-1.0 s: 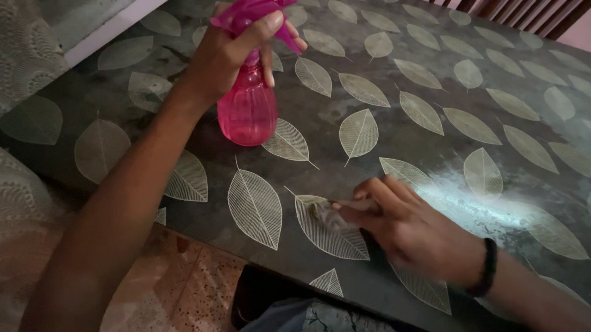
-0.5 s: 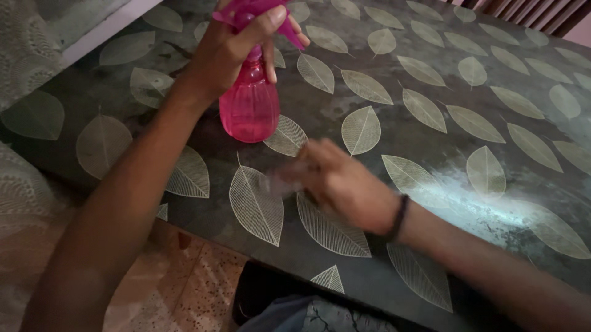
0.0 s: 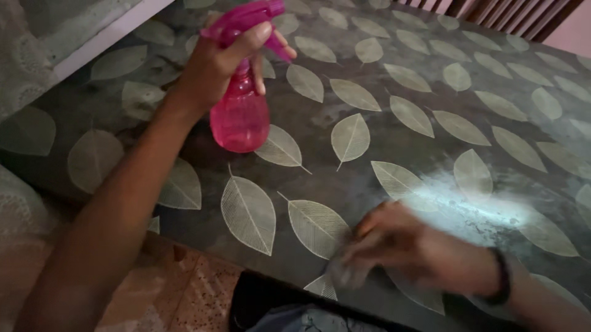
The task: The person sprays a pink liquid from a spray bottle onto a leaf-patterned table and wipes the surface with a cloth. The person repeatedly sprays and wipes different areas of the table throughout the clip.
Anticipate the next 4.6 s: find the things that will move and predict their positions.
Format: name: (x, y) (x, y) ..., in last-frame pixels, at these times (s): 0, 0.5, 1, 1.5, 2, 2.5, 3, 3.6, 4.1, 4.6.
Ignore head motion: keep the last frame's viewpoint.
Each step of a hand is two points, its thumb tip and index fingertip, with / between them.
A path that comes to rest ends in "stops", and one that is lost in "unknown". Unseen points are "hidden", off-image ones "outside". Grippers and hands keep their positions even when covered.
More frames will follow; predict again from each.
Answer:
pink spray bottle: (240, 100) (255, 123) (282, 160) (304, 122) (302, 119) (291, 119) (223, 112) (249, 99) (264, 85) (266, 83)
small crumpled gray cloth: (346, 267) (440, 165) (436, 161) (396, 182) (349, 204) (410, 151) (386, 100) (372, 93) (356, 96) (301, 108)
left hand: (265, 30)/(280, 33) (349, 85)/(328, 106) (407, 156)/(340, 155) (371, 43)/(363, 90) (357, 41)/(352, 90) (361, 40)/(355, 78) (306, 88)/(278, 108) (328, 37)/(303, 75) outside/(304, 22) outside/(301, 26)
right hand: (386, 280)/(350, 259) (458, 185)/(448, 171) (457, 180)/(440, 163) (403, 195)/(390, 179) (381, 224)/(361, 204) (420, 172)/(409, 156) (396, 108)/(393, 105) (375, 98)/(372, 99) (372, 105)/(364, 95) (319, 117)/(307, 109)

